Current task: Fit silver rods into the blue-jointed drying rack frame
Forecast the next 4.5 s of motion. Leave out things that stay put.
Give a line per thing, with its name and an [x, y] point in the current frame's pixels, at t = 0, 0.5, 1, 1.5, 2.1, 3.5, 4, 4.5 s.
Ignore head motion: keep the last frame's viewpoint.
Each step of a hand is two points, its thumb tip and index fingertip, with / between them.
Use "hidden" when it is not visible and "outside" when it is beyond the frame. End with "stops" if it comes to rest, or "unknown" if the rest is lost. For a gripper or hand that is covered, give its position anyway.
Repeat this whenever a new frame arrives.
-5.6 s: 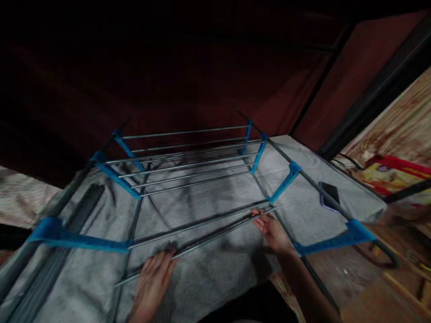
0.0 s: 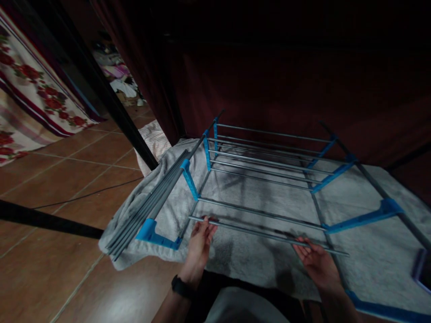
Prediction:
silver metal rod: [259, 233] [255, 232] [246, 222] [246, 218] [247, 218] [258, 223] [256, 215] [249, 176]
left hand: [208, 218]/[205, 220] [194, 210]/[196, 211] [196, 214]/[195, 211] [209, 213]/[209, 212] [203, 215]/[201, 211] [218, 210]/[216, 211] [236, 202]/[234, 202] [265, 195]/[266, 186]
right hand: [309, 244]/[308, 242] [318, 248]/[316, 244] [318, 231]/[317, 235] [314, 224]/[313, 229] [321, 226]/[322, 237] unknown

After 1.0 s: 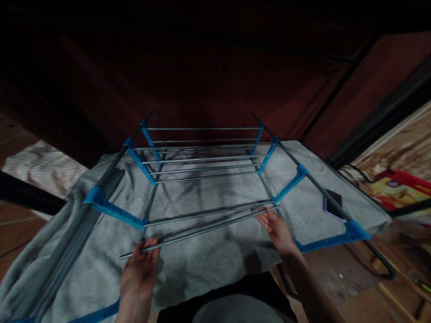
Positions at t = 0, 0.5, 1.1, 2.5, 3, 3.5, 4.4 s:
silver metal rod: [207, 229] [205, 226] [207, 225] [216, 228] [214, 218] [185, 186] [214, 228]
left hand: [145, 249]/[142, 246] [163, 239]/[162, 238] [156, 245]/[152, 241] [166, 235]/[168, 235] [182, 220]/[183, 217] [205, 203]/[208, 191] [211, 235]/[220, 225]

